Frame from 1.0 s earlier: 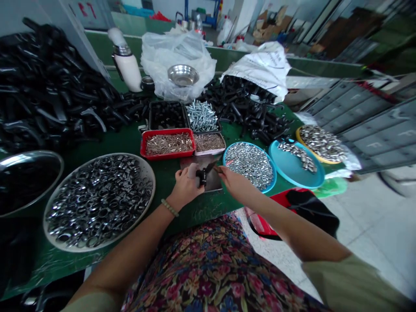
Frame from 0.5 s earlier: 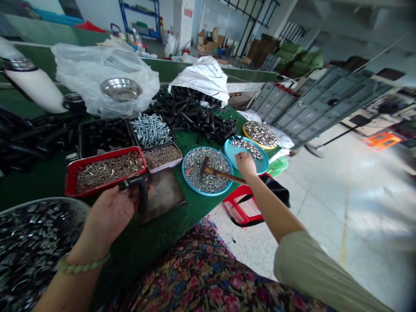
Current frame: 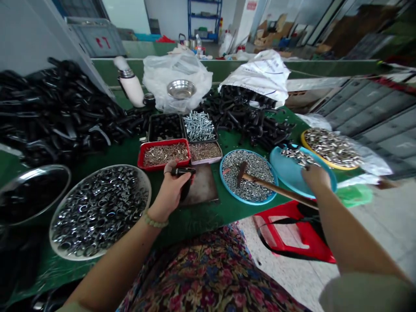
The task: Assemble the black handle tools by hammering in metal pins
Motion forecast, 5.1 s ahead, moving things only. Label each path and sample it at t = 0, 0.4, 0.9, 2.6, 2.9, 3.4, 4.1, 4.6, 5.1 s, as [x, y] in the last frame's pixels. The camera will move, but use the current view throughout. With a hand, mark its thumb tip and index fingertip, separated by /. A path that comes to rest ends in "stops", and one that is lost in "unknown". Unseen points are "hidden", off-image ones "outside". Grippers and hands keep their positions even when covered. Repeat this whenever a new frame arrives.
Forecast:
black handle with knob: [185, 179] [187, 182] [182, 181] [193, 197] [186, 209] [182, 199] [186, 205] [166, 190] [184, 195]
black curved lever handle: hidden hidden hidden [243, 154] [215, 200] [220, 216] [216, 229] [185, 193] [194, 189]
shiny metal jaw piece: hidden [253, 160] [191, 178] [187, 171] [185, 181] [187, 187] [190, 192] [176, 186] [195, 184]
left hand: [191, 172]/[178, 161] [194, 178]/[179, 165] [192, 185]/[176, 163] [191, 175]/[192, 177] [188, 186]/[190, 183] [187, 197]/[190, 191] [193, 198]/[195, 196] [177, 192]/[180, 178] [172, 161]/[178, 160]
right hand: [303, 169]/[301, 168] [254, 161]/[255, 157] [192, 178]/[192, 175] [271, 136]/[253, 141] [213, 163]/[211, 179] [192, 181]/[197, 196] [192, 184]/[198, 199] [185, 155]/[183, 169] [175, 149]/[175, 146]

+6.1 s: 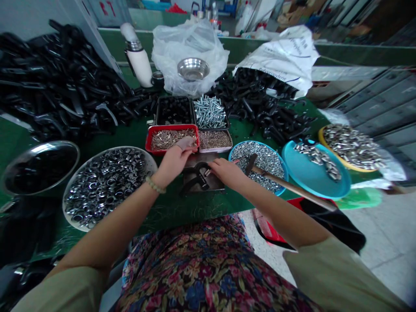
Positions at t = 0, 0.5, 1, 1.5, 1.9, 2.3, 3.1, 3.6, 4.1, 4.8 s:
wooden-handled hammer: [278, 181] [258, 170] [220, 165] [221, 165] [265, 162] [275, 173] stops
black handle with knob: [191, 182] [200, 179] [201, 179] [201, 181] [203, 181] [197, 170] [195, 171] [195, 171] [196, 176] [195, 177]
black curved lever handle: [202, 177] [207, 169] [203, 167] [201, 167] [204, 171] [209, 177] [209, 182] stops
shiny metal jaw piece: [204, 172] [206, 173] [207, 172] [207, 172] [219, 164] [205, 163] stops
left hand: [190, 149]/[195, 139] [199, 169]/[206, 161] [199, 182]/[200, 175] [197, 185]/[200, 174] [202, 179]/[209, 173] [195, 182]/[199, 173] [196, 185]/[200, 173] [197, 185]/[200, 173] [212, 133]/[211, 136] [199, 165]/[199, 163]
right hand: [212, 169]/[209, 167] [262, 175]/[262, 170] [225, 171]/[220, 165] [228, 168]/[223, 161] [265, 166]/[266, 158] [236, 159]/[234, 158] [212, 157]/[212, 159] [229, 149]/[226, 151] [217, 137]/[217, 138] [210, 158]/[208, 159]

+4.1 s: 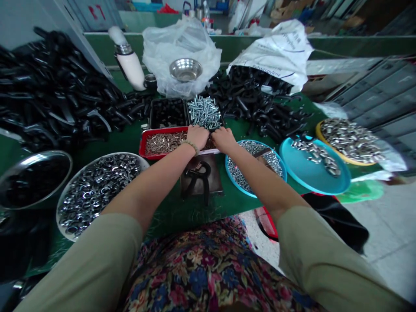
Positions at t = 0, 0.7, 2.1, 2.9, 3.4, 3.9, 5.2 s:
wooden-handled hammer: [269, 166] [269, 166] [263, 169] [212, 161] [213, 172] [244, 170] [232, 176]
left hand: [207, 135]/[206, 138] [194, 170]/[195, 167] [196, 186]/[199, 177] [196, 186]/[199, 177] [190, 176]/[189, 166] [207, 137]/[207, 141] [201, 180]/[202, 178]
right hand: [212, 139]/[212, 139] [206, 161]/[203, 162] [265, 170]/[270, 162] [224, 172]/[219, 161] [221, 181]/[216, 166] [247, 181]/[245, 171] [234, 187]/[230, 179]

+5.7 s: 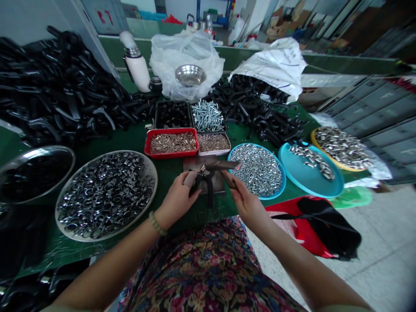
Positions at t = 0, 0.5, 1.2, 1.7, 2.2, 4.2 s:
wooden-handled hammer: [227, 176] [228, 177] [278, 185] stops
black handle with knob: [196, 183] [193, 178] [195, 183] [200, 192] [212, 187] outside
black curved lever handle: [210, 187] [207, 187] [210, 179] [221, 193] [224, 177] outside
shiny metal jaw piece: [203, 168] [204, 168] [201, 166] [207, 161] [210, 161] outside
left hand: [199, 190]/[201, 175] [186, 197]/[193, 187] [74, 150]/[62, 146] [185, 176]/[181, 170] [194, 185]/[196, 173] outside
right hand: [232, 190]/[227, 175] [235, 189]/[229, 178] [205, 185]/[213, 184] [217, 183]/[218, 183] [218, 185]/[220, 181] outside

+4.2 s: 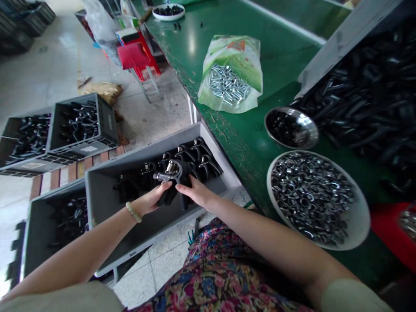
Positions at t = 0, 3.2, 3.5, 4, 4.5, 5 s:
left hand: [175, 183]/[179, 186] outside outside outside outside outside
right hand: [177, 187]/[178, 179] outside outside outside outside unknown

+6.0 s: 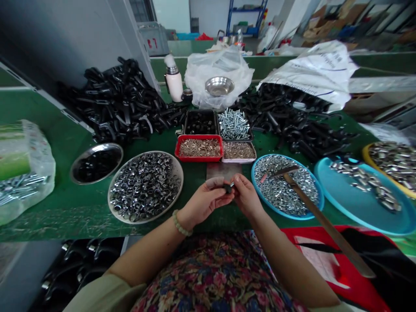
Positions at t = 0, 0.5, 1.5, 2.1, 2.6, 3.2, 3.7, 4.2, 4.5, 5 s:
silver bolt: [232, 185] [226, 185] [300, 199] [268, 191] [237, 188] [227, 187] [242, 174] [231, 172] [217, 184] [228, 201]
small black knob: [228, 188] [231, 193] [303, 204] [271, 202] [244, 199] [232, 191] [251, 182] [238, 182] [222, 192] [233, 205]
small shiny metal fitting: hidden hidden hidden [264, 184] [237, 188] [242, 182] [245, 177] [233, 176] [219, 185] hidden
black handle: hidden hidden hidden hidden hidden hidden hidden [163, 135] [202, 183] [219, 195]
left hand: [226, 189]/[226, 183] [183, 180]/[185, 179] [274, 194]/[275, 193] [264, 181]/[260, 180] [235, 188]/[239, 187] [215, 173]/[225, 161] [176, 130]/[182, 131] [174, 135]/[170, 124] [215, 177]/[207, 168] [227, 205]/[225, 186]
right hand: [234, 177]/[233, 185] [229, 194]/[227, 189] [303, 208]/[304, 200] [274, 206]/[271, 198] [246, 201]/[240, 195] [233, 189]/[231, 185] [251, 183]/[249, 178] [240, 184]/[238, 179] [227, 198]/[215, 190] [236, 205]/[234, 195]

